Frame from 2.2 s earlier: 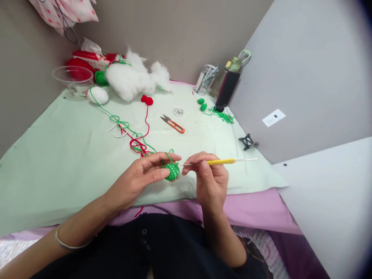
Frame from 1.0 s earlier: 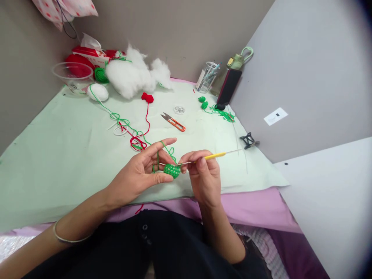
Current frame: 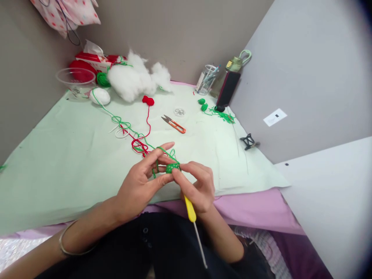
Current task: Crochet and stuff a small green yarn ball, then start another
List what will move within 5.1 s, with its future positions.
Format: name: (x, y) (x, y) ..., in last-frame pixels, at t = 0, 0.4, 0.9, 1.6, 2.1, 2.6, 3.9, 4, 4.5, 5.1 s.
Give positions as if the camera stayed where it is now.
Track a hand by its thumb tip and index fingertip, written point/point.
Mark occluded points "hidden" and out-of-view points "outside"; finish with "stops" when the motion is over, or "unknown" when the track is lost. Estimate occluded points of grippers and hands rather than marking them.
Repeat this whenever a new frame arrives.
small green crocheted ball: (172, 167) (170, 171) (171, 169) (175, 172) (172, 174) (170, 173) (169, 176) (173, 173) (174, 169) (177, 175)
yellow-handled crochet hook: (190, 208) (222, 177) (192, 202) (214, 162) (218, 159) (210, 185) (217, 165) (217, 166) (223, 175) (218, 169)
left hand: (176, 171)/(174, 144) (175, 171)/(175, 142) (179, 173)/(179, 147) (181, 180)/(181, 151) (178, 179)/(183, 153) (177, 179)/(178, 153) (172, 181)/(181, 157) (175, 176)/(181, 154) (175, 168)/(184, 154) (181, 182)/(183, 156)
right hand: (178, 178)/(168, 177) (199, 169)/(189, 166) (180, 173)/(176, 166) (197, 162)/(188, 162) (200, 163)/(190, 166) (186, 177)/(175, 175) (203, 166)/(195, 169) (197, 167)/(189, 168) (202, 167)/(193, 164) (197, 168)/(189, 167)

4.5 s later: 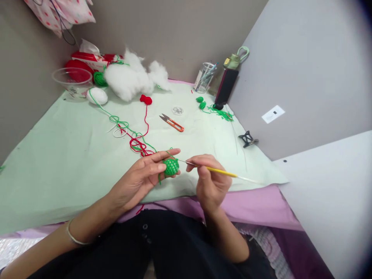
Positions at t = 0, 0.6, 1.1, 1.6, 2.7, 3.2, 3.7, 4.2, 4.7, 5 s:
small green crocheted ball: (171, 167) (174, 172) (170, 174) (170, 170) (168, 170) (170, 175) (170, 175) (167, 176) (171, 166) (164, 168)
yellow-handled crochet hook: (220, 171) (214, 166) (214, 154) (211, 194) (191, 198) (214, 162) (209, 155) (213, 160) (188, 207) (214, 175)
left hand: (171, 165)/(181, 152) (178, 179)/(180, 153) (175, 179)/(179, 152) (177, 175)/(177, 153) (173, 175)/(172, 149) (170, 174)/(178, 156) (176, 185)/(178, 151) (175, 184)/(178, 155) (171, 167)/(174, 150) (167, 168)/(172, 147)
right hand: (199, 165)/(190, 162) (194, 165)/(186, 165) (198, 160)/(188, 163) (182, 178)/(172, 174) (176, 174)/(171, 166) (200, 163)/(190, 164) (198, 157)/(189, 161) (194, 164)/(182, 169) (174, 177)/(165, 175) (192, 168)/(182, 164)

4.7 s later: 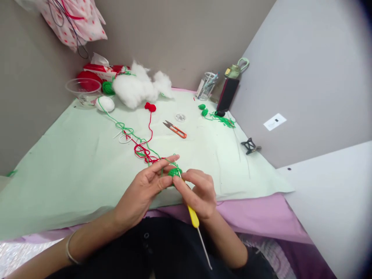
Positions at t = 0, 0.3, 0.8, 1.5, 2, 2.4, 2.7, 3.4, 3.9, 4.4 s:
small green crocheted ball: (175, 173) (169, 174) (172, 174) (174, 181) (172, 181) (170, 178) (175, 174) (169, 177) (173, 177) (172, 179)
yellow-handled crochet hook: (192, 214) (218, 183) (191, 205) (213, 176) (211, 163) (210, 182) (188, 214) (213, 169) (213, 189) (210, 180)
left hand: (176, 174)/(178, 157) (172, 174)/(176, 154) (177, 178)/(178, 156) (179, 189)/(180, 159) (179, 190)/(182, 163) (177, 184)/(179, 160) (177, 177)/(178, 158) (173, 177)/(175, 155) (172, 172)/(181, 159) (178, 186)/(180, 159)
right hand: (178, 183)/(170, 182) (196, 175)/(187, 171) (181, 178)/(173, 173) (193, 172)/(185, 171) (199, 166)/(191, 170) (187, 181)/(177, 179) (179, 186)/(167, 185) (199, 169)/(191, 170) (191, 177)/(183, 171) (190, 174)/(181, 172)

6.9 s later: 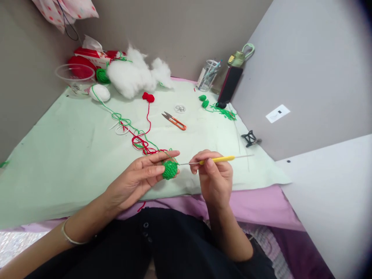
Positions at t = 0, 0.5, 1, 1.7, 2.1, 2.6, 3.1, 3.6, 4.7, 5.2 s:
small green crocheted ball: (170, 170) (171, 173) (169, 172) (169, 170) (176, 174) (170, 172) (171, 175) (170, 175) (165, 170) (162, 175)
yellow-handled crochet hook: (219, 160) (210, 155) (212, 170) (220, 168) (197, 195) (216, 160) (207, 158) (211, 158) (214, 174) (207, 161)
left hand: (169, 166)/(178, 152) (176, 180)/(179, 152) (177, 177)/(176, 153) (174, 171)/(176, 150) (175, 169)/(178, 152) (170, 166)/(179, 155) (179, 184)/(181, 156) (179, 184)/(182, 157) (172, 176)/(173, 147) (167, 163)/(182, 159)
right hand: (204, 160)/(194, 161) (197, 158)/(188, 160) (189, 170)/(178, 166) (200, 166)/(192, 163) (182, 172)/(175, 167) (206, 159)/(198, 161) (197, 159)/(188, 163) (197, 162)/(186, 165) (196, 170)/(188, 167) (197, 160)/(190, 163)

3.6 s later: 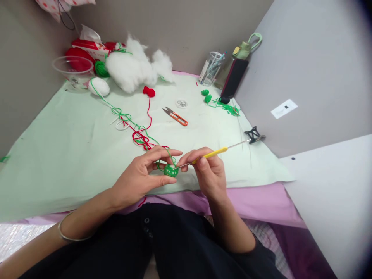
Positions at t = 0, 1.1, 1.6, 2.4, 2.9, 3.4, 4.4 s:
small green crocheted ball: (171, 170) (166, 166) (163, 171) (171, 170) stops
yellow-handled crochet hook: (213, 153) (216, 170) (210, 157) (213, 156) (212, 165) (211, 153) (214, 189)
left hand: (180, 180)/(184, 152) (173, 172)/(174, 143) (168, 159)/(183, 154) (173, 162)/(184, 152) (182, 178)/(181, 144) (179, 176)/(181, 147) (176, 170)/(178, 146)
right hand: (199, 158)/(188, 161) (198, 166)/(190, 163) (199, 156)/(191, 159) (203, 156)/(197, 160) (191, 163)/(185, 162) (198, 156)/(188, 158) (188, 175)/(185, 169)

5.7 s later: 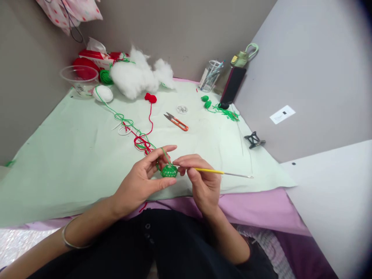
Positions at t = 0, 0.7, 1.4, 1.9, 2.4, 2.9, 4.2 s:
small green crocheted ball: (169, 171) (169, 175) (169, 176) (170, 179) (168, 176) (169, 169) (166, 169)
yellow-handled crochet hook: (208, 170) (206, 165) (207, 171) (203, 162) (209, 164) (210, 192) (218, 170)
left hand: (177, 178)/(175, 147) (179, 184)/(174, 149) (175, 185)/(171, 141) (180, 187)/(177, 150) (177, 183)/(176, 146) (172, 169)/(167, 142) (172, 173)/(175, 147)
right hand: (187, 168)/(178, 165) (188, 167)/(183, 165) (189, 171)/(184, 169) (188, 166)/(184, 166) (189, 170)/(180, 169) (184, 177)/(175, 173) (201, 168)/(195, 167)

